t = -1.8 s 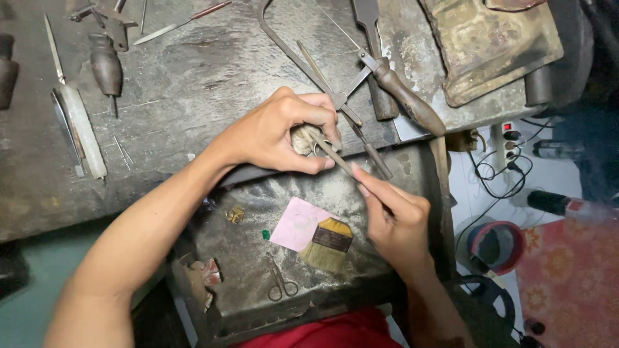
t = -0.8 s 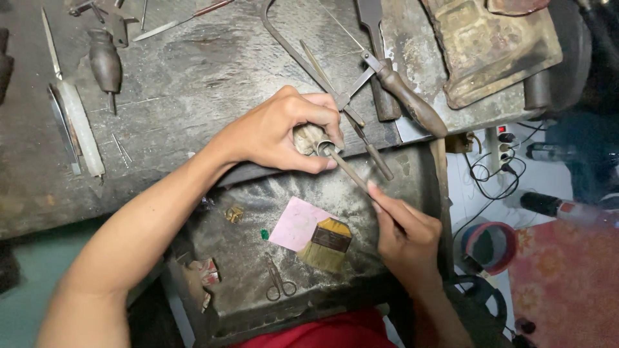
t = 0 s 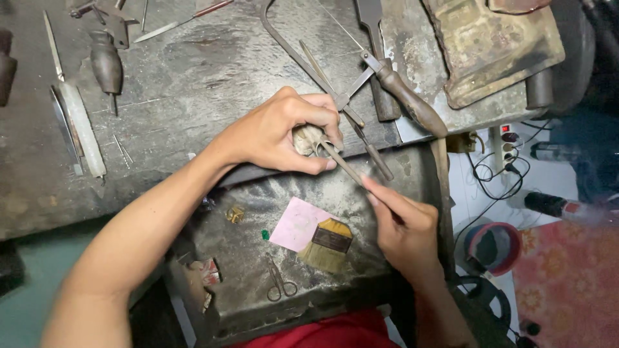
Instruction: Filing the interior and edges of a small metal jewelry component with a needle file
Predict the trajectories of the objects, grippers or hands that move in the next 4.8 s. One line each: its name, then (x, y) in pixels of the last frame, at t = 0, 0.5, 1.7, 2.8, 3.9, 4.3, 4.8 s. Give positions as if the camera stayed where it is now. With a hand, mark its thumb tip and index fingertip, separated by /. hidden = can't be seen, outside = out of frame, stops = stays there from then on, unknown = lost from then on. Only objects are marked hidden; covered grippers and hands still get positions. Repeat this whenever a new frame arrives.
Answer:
metal needle file: (345, 165) (353, 173) (352, 172) (326, 154) (336, 162) (329, 154) (337, 163)
right hand: (372, 195)/(362, 183) (379, 202)/(370, 184) (380, 200)/(369, 186) (362, 181)/(344, 173) (368, 186)/(349, 180) (367, 181)/(346, 171) (376, 189)/(352, 180)

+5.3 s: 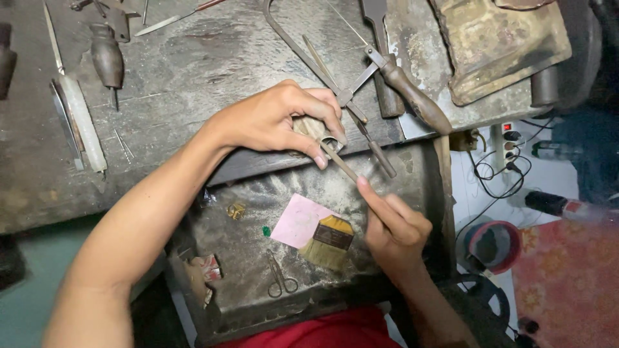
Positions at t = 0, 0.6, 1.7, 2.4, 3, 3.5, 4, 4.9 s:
metal needle file: (344, 166) (345, 161) (331, 151) (340, 157) (327, 136) (332, 145) (337, 153) (340, 145)
right hand: (377, 194)/(358, 183) (378, 188)/(358, 179) (376, 182)/(347, 172) (377, 186)/(353, 177) (368, 169)/(342, 162) (369, 178)/(348, 168) (372, 186)/(350, 174) (369, 175)/(360, 156)

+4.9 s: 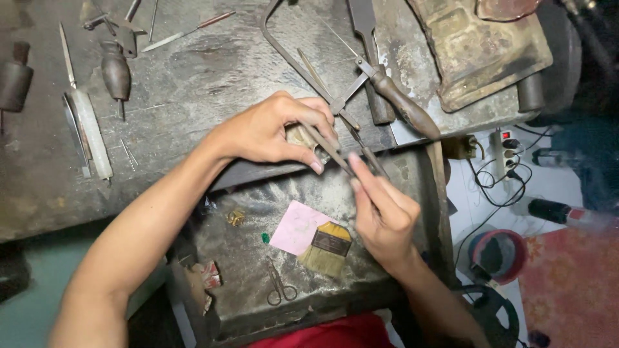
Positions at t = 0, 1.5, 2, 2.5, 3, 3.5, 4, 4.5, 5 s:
metal needle file: (331, 150) (316, 142) (309, 127) (309, 140) (313, 144) (312, 142) (307, 127) (300, 111) (297, 103)
small silver ring: (324, 150) (302, 116) stops
left hand: (324, 174)/(335, 147) (297, 127)/(278, 128) (296, 126)/(279, 127) (300, 128)/(292, 125) (298, 128)/(280, 128) (298, 126)/(282, 128) (300, 126)/(280, 128) (303, 129)/(295, 122) (302, 130)/(294, 123)
right hand: (359, 178)/(349, 160) (331, 192)/(324, 170) (324, 178)/(318, 155) (323, 187)/(312, 168) (328, 192)/(318, 172) (319, 185)/(316, 171) (325, 174)/(314, 154) (323, 161)/(306, 143) (321, 156)/(304, 138)

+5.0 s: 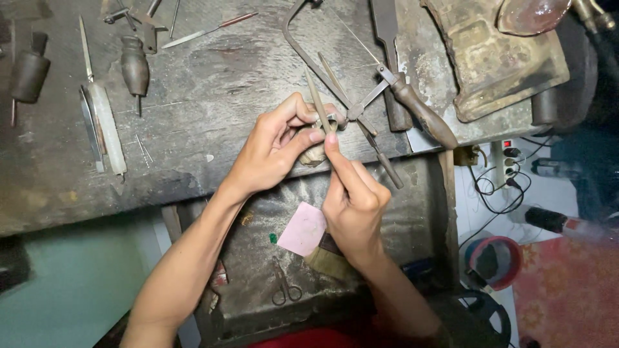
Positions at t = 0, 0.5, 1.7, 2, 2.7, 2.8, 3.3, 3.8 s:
metal needle file: (320, 107) (320, 111) (321, 110) (336, 149) (327, 127) (335, 151) (335, 150) (331, 138)
right hand: (341, 160)/(325, 142) (340, 164)/(325, 144) (341, 160)/(327, 145) (350, 191)/(337, 177) (347, 173)/(331, 157) (351, 194)/(336, 178) (351, 192)/(338, 177) (348, 181)/(335, 167)

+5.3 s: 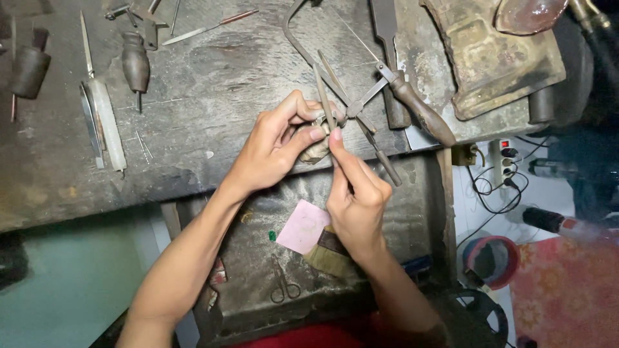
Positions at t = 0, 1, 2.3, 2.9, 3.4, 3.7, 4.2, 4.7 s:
metal needle file: (326, 102) (335, 142) (339, 146) (334, 131) (330, 107) (336, 142) (332, 125) (326, 105)
right hand: (340, 156)/(328, 142) (341, 192)/(339, 170) (349, 194)/(348, 170) (344, 181)/(343, 156) (336, 166)/(335, 144) (343, 189)/(340, 168) (340, 172)/(337, 151) (339, 156)/(334, 136)

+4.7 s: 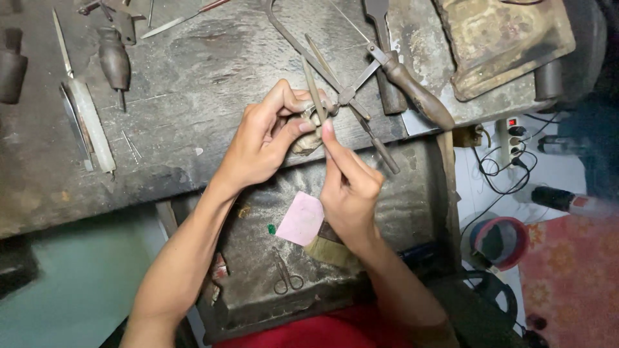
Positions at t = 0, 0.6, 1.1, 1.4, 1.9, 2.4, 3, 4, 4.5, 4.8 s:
metal needle file: (314, 94) (317, 109) (321, 131) (306, 93) (311, 108) (322, 131) (318, 122) (309, 96) (320, 107) (316, 103)
right hand: (331, 147)/(324, 127) (332, 163)/(323, 146) (337, 177)/(326, 162) (330, 146)/(314, 131) (332, 156)/(316, 142) (335, 178)/(325, 163) (337, 165)/(322, 153) (331, 148)/(314, 132) (335, 160)/(323, 143) (331, 157)/(320, 143)

